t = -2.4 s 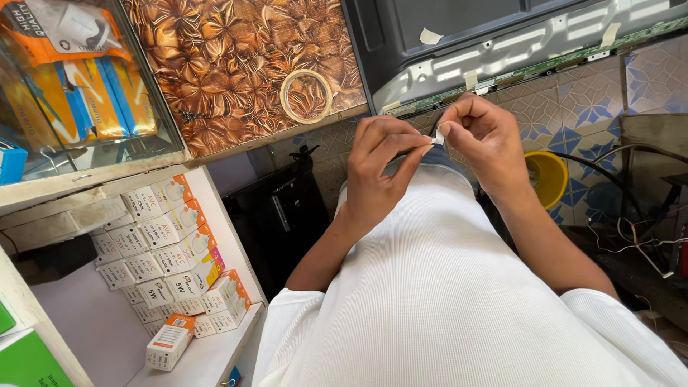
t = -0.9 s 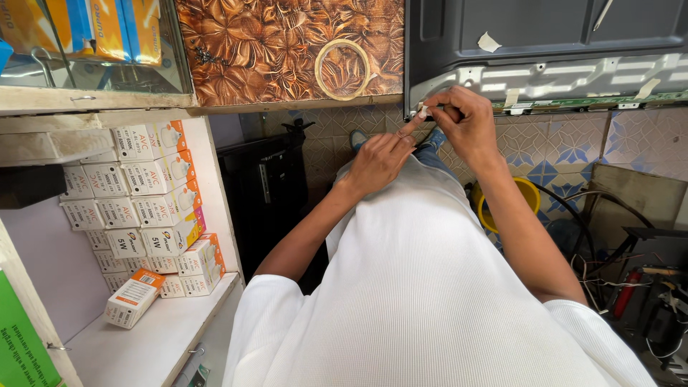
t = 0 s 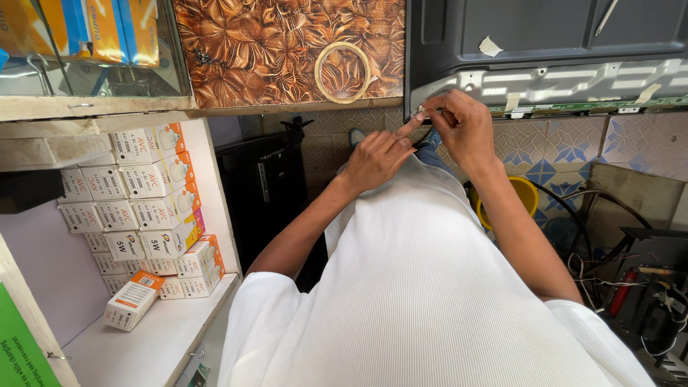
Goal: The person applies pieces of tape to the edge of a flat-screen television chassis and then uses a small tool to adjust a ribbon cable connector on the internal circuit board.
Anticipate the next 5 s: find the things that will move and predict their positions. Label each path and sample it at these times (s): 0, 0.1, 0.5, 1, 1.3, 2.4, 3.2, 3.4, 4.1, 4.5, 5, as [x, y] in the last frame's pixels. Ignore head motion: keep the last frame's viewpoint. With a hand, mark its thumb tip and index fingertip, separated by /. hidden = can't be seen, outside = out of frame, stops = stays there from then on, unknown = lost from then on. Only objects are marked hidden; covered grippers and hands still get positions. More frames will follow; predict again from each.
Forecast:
small strip of masking tape: [421, 112] [422, 111] [424, 111] [423, 116] [423, 112] [422, 111] [421, 108] [422, 109] [494, 121] [631, 94] outside
left hand: [414, 147]/[407, 146] [414, 148]/[406, 147] [417, 151]/[407, 152] [417, 155]/[408, 155] [418, 153]/[408, 155] [415, 147]/[408, 145] [413, 148]/[408, 146] [417, 147]/[409, 145] [480, 142]/[492, 116] [623, 125]/[628, 86] outside
right hand: [429, 110]/[426, 103] [428, 110]/[428, 103] [432, 109]/[434, 103] [431, 114]/[430, 110] [429, 111]/[429, 105] [443, 114]/[430, 107] [432, 119]/[417, 111] [439, 111]/[425, 104] [498, 129]/[505, 115] [627, 100]/[631, 97] outside

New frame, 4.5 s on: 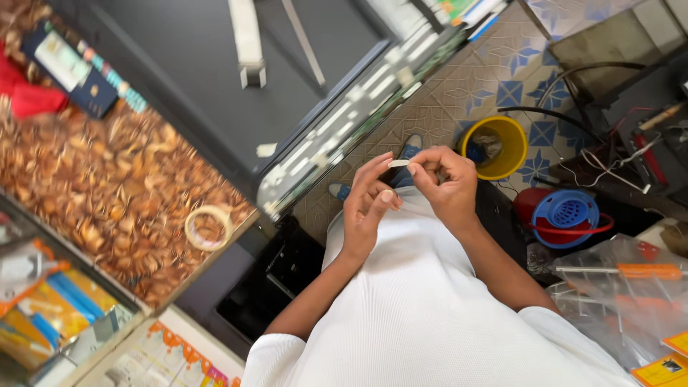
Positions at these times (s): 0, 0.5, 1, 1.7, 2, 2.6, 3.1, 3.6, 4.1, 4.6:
small strip of masking tape: [399, 163] [577, 110] outside outside outside outside outside outside stops
left hand: [388, 193]/[387, 160] [512, 134]/[511, 100] [633, 127]/[648, 118] outside outside outside outside outside outside outside
right hand: [408, 164]/[411, 161] [582, 115]/[582, 113] outside outside outside outside outside outside stops

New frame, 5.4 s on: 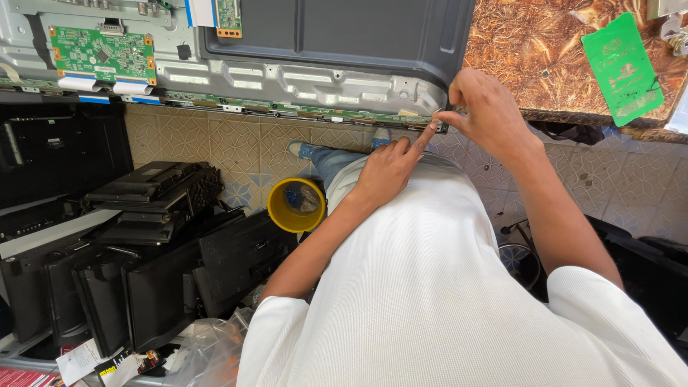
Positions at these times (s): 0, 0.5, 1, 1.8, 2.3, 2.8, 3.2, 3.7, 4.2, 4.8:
left hand: [405, 156]/[432, 127] [418, 153]/[434, 128] [418, 155]/[433, 129] [397, 159]/[402, 145] [325, 156]/[321, 170] [54, 122]/[51, 111] outside outside outside outside
right hand: [437, 118]/[461, 103] [435, 118]/[440, 111] [435, 117]/[432, 107] [439, 119]/[436, 116] [354, 137]/[360, 139] [185, 155]/[193, 156] [78, 158]/[98, 160] [71, 143]/[86, 146] outside outside

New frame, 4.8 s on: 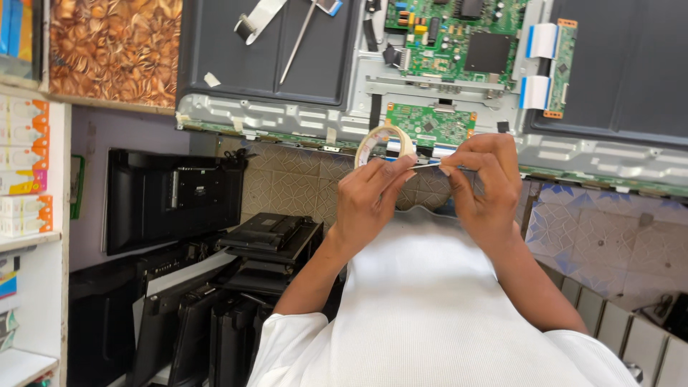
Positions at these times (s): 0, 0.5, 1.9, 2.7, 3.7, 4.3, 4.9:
roll of masking tape: [385, 157] [433, 177] [611, 80] [598, 87] stops
small strip of masking tape: [428, 164] [480, 187] outside outside outside [665, 183] [660, 182]
left hand: [411, 175]/[414, 160] [470, 192]/[471, 188] [644, 108]/[673, 87] outside [664, 219]/[665, 201] [600, 214]/[633, 184] [580, 215]/[618, 183]
right hand: [445, 161]/[445, 157] [472, 195]/[478, 177] outside outside outside [663, 185]/[682, 183] [653, 180]/[673, 182]

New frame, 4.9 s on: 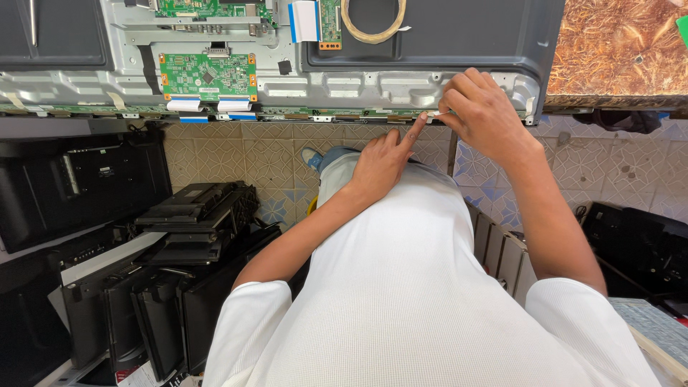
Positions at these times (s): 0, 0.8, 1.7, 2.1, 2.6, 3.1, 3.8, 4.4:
roll of masking tape: [373, 13] [373, 13] [373, 13] [373, 13] [373, 13] [373, 13] [390, 21] [397, 93]
left hand: [408, 154]/[423, 118] [407, 152]/[423, 121] [395, 150]/[425, 117] [395, 151]/[426, 118] [395, 149]/[425, 117] [410, 159]/[422, 133] [383, 41]/[387, 51] [402, 128]/[402, 112]
right hand: [437, 111]/[450, 111] [436, 109]/[446, 110] [428, 103]/[443, 95] [428, 87]/[450, 87] [423, 92]/[460, 83] [463, 86]/[474, 87] [447, 91]/[454, 78] [428, 107]/[436, 106]

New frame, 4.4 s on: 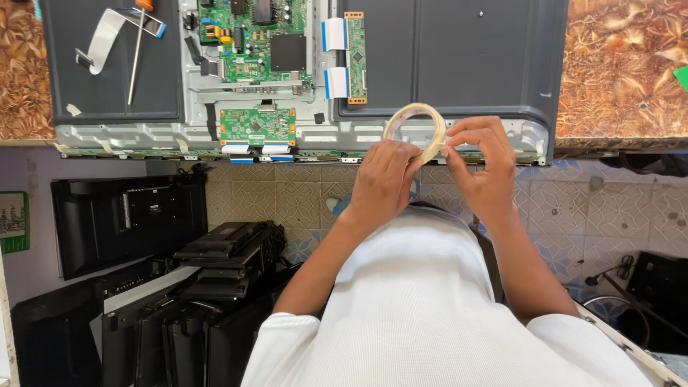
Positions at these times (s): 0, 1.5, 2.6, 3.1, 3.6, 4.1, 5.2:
roll of masking tape: [415, 134] [303, 216] [401, 75] stops
small strip of masking tape: hidden [349, 229] [425, 173] [347, 182] [331, 183] [341, 172] [350, 150]
left hand: [420, 163]/[419, 150] [319, 240]/[327, 234] [417, 126]/[424, 108] [338, 188]/[338, 186] [324, 183]/[330, 178] [328, 193]/[328, 166] [339, 189]/[338, 159]
right hand: [441, 144]/[448, 144] [353, 220]/[351, 224] [425, 174]/[455, 139] [360, 182]/[356, 154] [332, 189]/[337, 172] [345, 168]/[351, 170] [359, 152]/[353, 148]

